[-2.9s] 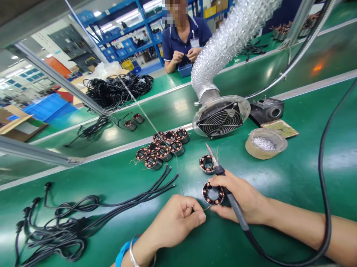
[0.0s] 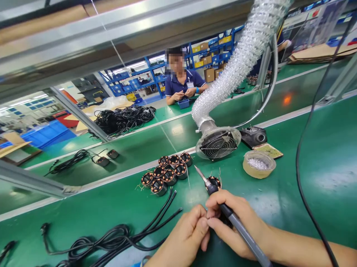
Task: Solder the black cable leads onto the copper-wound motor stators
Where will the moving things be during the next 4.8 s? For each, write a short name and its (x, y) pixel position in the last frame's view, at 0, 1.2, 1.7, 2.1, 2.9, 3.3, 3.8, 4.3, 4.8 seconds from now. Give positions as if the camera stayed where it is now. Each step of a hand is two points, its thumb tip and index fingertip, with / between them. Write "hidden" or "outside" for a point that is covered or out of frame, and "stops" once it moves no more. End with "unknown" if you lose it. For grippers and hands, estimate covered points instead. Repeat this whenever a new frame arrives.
soldering iron: (230, 215) (224, 219) (227, 214) (236, 207) (221, 227) (231, 218) (232, 212) (229, 225) (231, 223)
black power cable: (137, 246) (135, 251) (130, 250) (120, 250) (127, 254) (127, 250) (126, 252) stops
thin silver solder wire: (137, 85) (153, 110) (152, 115) (148, 115) (159, 115) (155, 122) (148, 130) (153, 128) (155, 127)
left hand: (210, 217)/(209, 232) (209, 221)/(209, 231) (204, 216)/(202, 226) (187, 210)/(185, 195) (204, 222)/(205, 227) (208, 218)/(209, 228) (204, 220)/(203, 222) (208, 216)/(211, 232) (206, 219)/(210, 234)
right hand: (214, 219)/(210, 213) (206, 210)/(201, 213) (211, 205)/(203, 207) (216, 200)/(210, 196) (207, 212)/(198, 214) (213, 211)/(210, 217) (215, 212)/(208, 209) (217, 217)/(209, 228) (216, 216)/(207, 220)

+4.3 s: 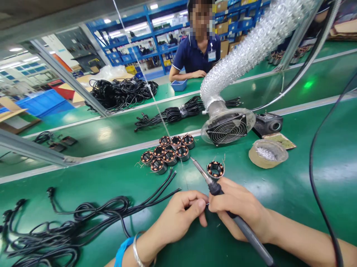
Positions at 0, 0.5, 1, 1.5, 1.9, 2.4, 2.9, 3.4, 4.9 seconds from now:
soldering iron: (231, 213) (235, 212) (233, 216) (265, 211) (277, 211) (273, 211) (274, 245) (280, 236) (237, 218)
thin silver solder wire: (153, 98) (156, 98) (155, 99) (157, 102) (156, 107) (159, 108) (160, 109) (159, 109) (155, 104)
left hand: (208, 200)/(209, 214) (205, 202)/(207, 215) (208, 207)/(206, 214) (201, 198)/(200, 205) (200, 200)/(200, 209) (202, 201)/(202, 211) (203, 201)/(202, 211) (204, 201)/(203, 211) (207, 202)/(201, 213)
right hand: (219, 203)/(210, 214) (218, 201)/(209, 206) (217, 202)/(211, 210) (238, 197)/(225, 184) (250, 205)/(240, 200) (245, 206)/(236, 202) (247, 229)/(230, 223) (251, 224)/(234, 214) (216, 203)/(204, 204)

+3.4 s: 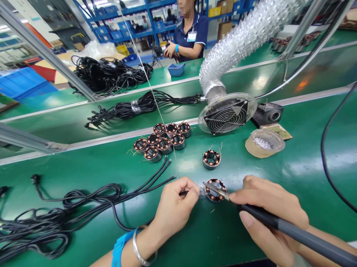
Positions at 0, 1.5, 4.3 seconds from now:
soldering iron: (276, 223) (232, 205) hidden
black power cable: (115, 217) (116, 214) (128, 220)
tied bundle of black cables: (134, 107) (134, 107) (13, 161)
thin silver solder wire: (152, 90) (145, 82) (145, 72)
left hand: (198, 189)/(197, 198) (202, 190)/(195, 200) outside
right hand: (246, 211)/(230, 202) (211, 191)/(199, 192) unknown

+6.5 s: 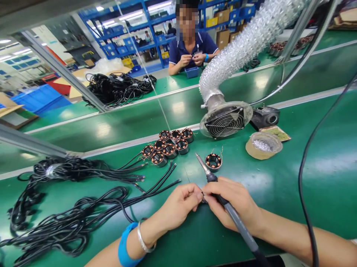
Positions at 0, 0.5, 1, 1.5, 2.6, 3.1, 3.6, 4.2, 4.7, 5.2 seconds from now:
soldering iron: (228, 207) (231, 199) (253, 204) (277, 199) (269, 225) (277, 227) (269, 216) (229, 211) (231, 209) (229, 211)
left hand: (207, 192)/(198, 205) (204, 189)/(197, 201) (205, 188)/(199, 199) (203, 189)/(200, 199) (203, 190)/(201, 200) (203, 190)/(200, 200) (204, 189)/(200, 200) (206, 194)/(205, 211) (208, 198)/(209, 203) (204, 199)/(208, 204)
right hand: (212, 194)/(205, 195) (215, 190)/(206, 187) (229, 191)/(219, 182) (247, 192)/(240, 189) (242, 213)/(231, 206) (250, 216)/(237, 205) (241, 200)/(233, 186) (213, 200)/(204, 195) (215, 197)/(205, 191) (213, 196)/(203, 192)

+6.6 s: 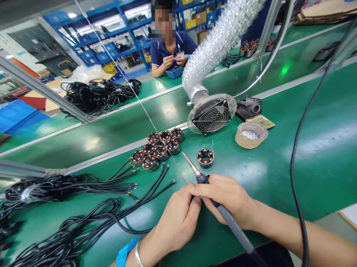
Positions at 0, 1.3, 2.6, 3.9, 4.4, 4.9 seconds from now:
soldering iron: (220, 207) (234, 205) (282, 200) (283, 240) (288, 233) (308, 199)
black power cable: (119, 225) (120, 221) (121, 219) (123, 218) stops
left hand: (200, 194)/(203, 204) (205, 190)/(201, 204) stops
right hand: (204, 196)/(191, 193) (216, 195)/(207, 191) (251, 194)/(242, 192) (254, 225)/(235, 217) (258, 220)/(240, 211) (273, 179)/(267, 170)

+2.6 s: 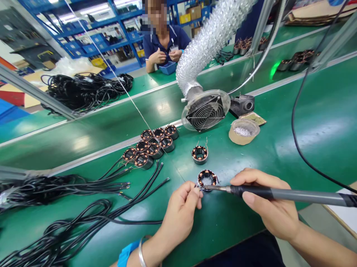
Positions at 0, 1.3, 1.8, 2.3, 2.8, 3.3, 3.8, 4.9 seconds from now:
soldering iron: (272, 194) (273, 232) (278, 225) (296, 191) (266, 178) (220, 192) (220, 190) (212, 186)
black power cable: (113, 220) (114, 219) (115, 218) (117, 219) (118, 218) (116, 219) (117, 220) (119, 226)
left hand: (198, 186)/(200, 201) (200, 187)/(201, 202) (200, 186)/(201, 201) (200, 187)/(201, 201) (201, 186)/(200, 202) (205, 187)/(197, 195) (200, 185)/(195, 191) (195, 201)/(195, 193)
right hand: (243, 189)/(235, 187) (246, 218)/(229, 212) (250, 214)/(233, 206) (264, 174)/(259, 165) (242, 164)/(237, 160) (209, 187)/(199, 189) (208, 186)/(200, 188) (203, 182)/(195, 185)

